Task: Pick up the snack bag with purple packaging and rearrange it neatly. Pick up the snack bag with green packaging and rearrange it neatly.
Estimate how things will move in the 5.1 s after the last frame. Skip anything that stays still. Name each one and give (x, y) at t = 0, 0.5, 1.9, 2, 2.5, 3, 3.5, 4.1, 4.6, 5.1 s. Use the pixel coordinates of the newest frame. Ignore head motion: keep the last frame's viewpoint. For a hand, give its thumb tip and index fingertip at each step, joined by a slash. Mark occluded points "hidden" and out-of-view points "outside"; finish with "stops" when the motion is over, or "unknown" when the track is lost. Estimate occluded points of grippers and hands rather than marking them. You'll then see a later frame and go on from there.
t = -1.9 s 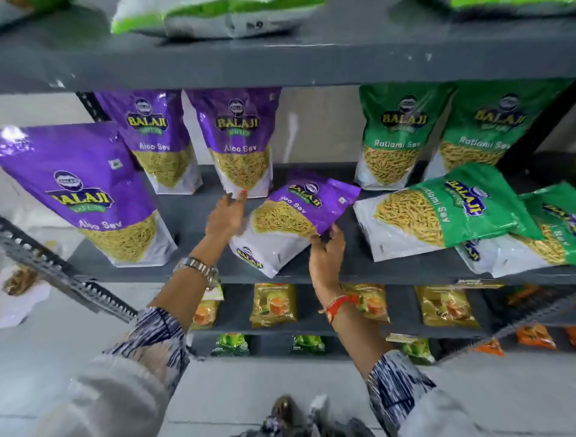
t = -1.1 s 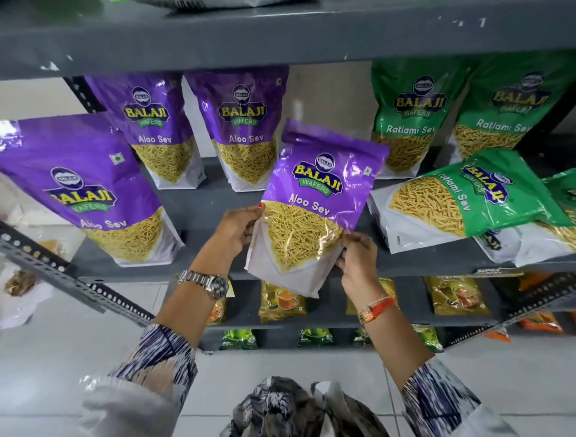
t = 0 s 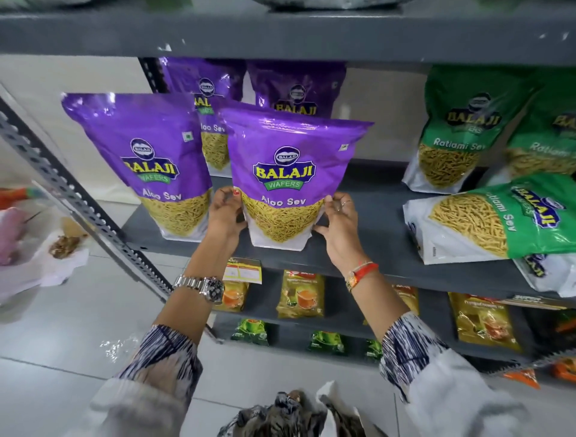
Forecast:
purple Aloo Sev bag: (285, 178) (271, 180) stops
green Ratlami Sev bag: (495, 219) (495, 219) (495, 231) (504, 229) (546, 242) (499, 189) (479, 188) (487, 182) stops
green Ratlami Sev bag: (551, 272) (551, 272) (551, 272) (551, 272) (551, 272) (551, 272) (551, 272) (551, 272) outside outside
left hand: (238, 199)/(240, 193) (230, 208)/(220, 201) (458, 214)/(459, 217) (452, 216)/(459, 216) (459, 244)/(470, 253) (432, 197)/(445, 192) (413, 197)/(413, 189) outside outside/(569, 216) (554, 247)/(546, 241)
right hand: (326, 195)/(324, 197) (324, 206)/(328, 199) (535, 265)/(540, 266) (555, 262)/(565, 266) outside (555, 210)/(552, 210) (522, 216)/(520, 210) outside outside outside

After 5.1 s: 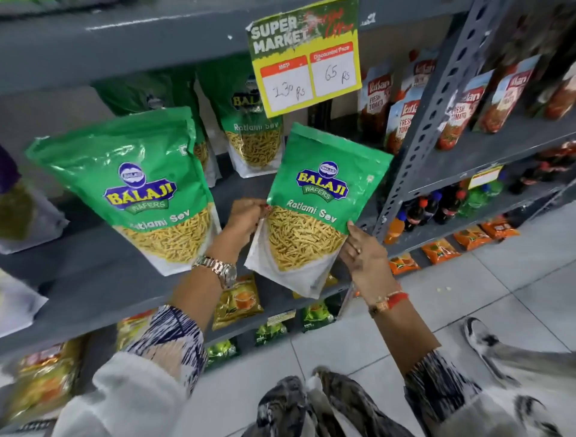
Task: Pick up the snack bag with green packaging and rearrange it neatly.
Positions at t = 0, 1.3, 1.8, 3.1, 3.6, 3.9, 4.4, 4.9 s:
green Ratlami Sev bag: (144, 194) (144, 194) (144, 194) (144, 194) (144, 194) (156, 192) (159, 188) (168, 187)
green Ratlami Sev bag: (313, 209) (284, 162) (281, 161) (283, 159) (289, 155) stops
left hand: (267, 213)/(268, 207) (239, 198)/(245, 191) (248, 192)/(249, 190) (249, 197)/(246, 193) (124, 257)/(132, 257) (133, 222)/(134, 218) (132, 212)/(134, 211) (129, 222)/(134, 215)
right hand: (343, 226)/(344, 230) (325, 160)/(320, 160) (315, 165)/(295, 165) (317, 166)/(309, 168) (229, 228)/(231, 219) (196, 206)/(206, 195) (200, 200)/(187, 198) (208, 199)/(194, 195)

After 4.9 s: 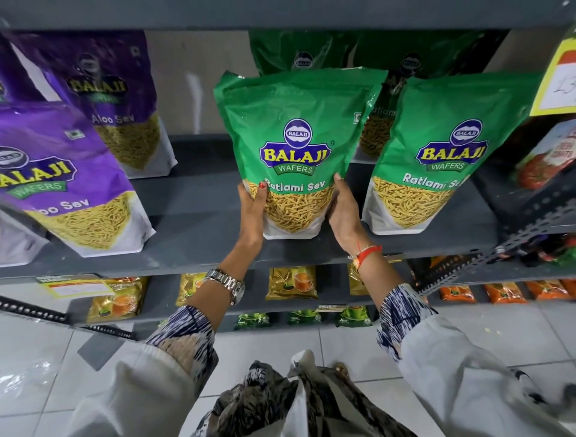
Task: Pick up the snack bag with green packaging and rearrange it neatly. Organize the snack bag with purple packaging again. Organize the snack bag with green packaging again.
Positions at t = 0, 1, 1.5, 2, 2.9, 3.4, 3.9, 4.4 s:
purple Aloo Sev bag: (16, 239) (16, 239) (16, 239) (16, 239) outside outside stops
green Ratlami Sev bag: (295, 155) (319, 157) (319, 157) (319, 157) (319, 157) (319, 157) (301, 155) (294, 159)
left hand: (272, 184)/(261, 175) (29, 205)/(49, 198) (23, 207)/(46, 197) outside outside (46, 267)/(35, 250) (236, 182)/(233, 169) (253, 189)/(249, 178)
right hand: (331, 178)/(319, 170) (106, 183)/(120, 177) (104, 191)/(113, 189) (96, 253)/(114, 244) outside/(19, 212) (145, 264)/(151, 251) (337, 196)/(350, 188) (327, 191)/(327, 184)

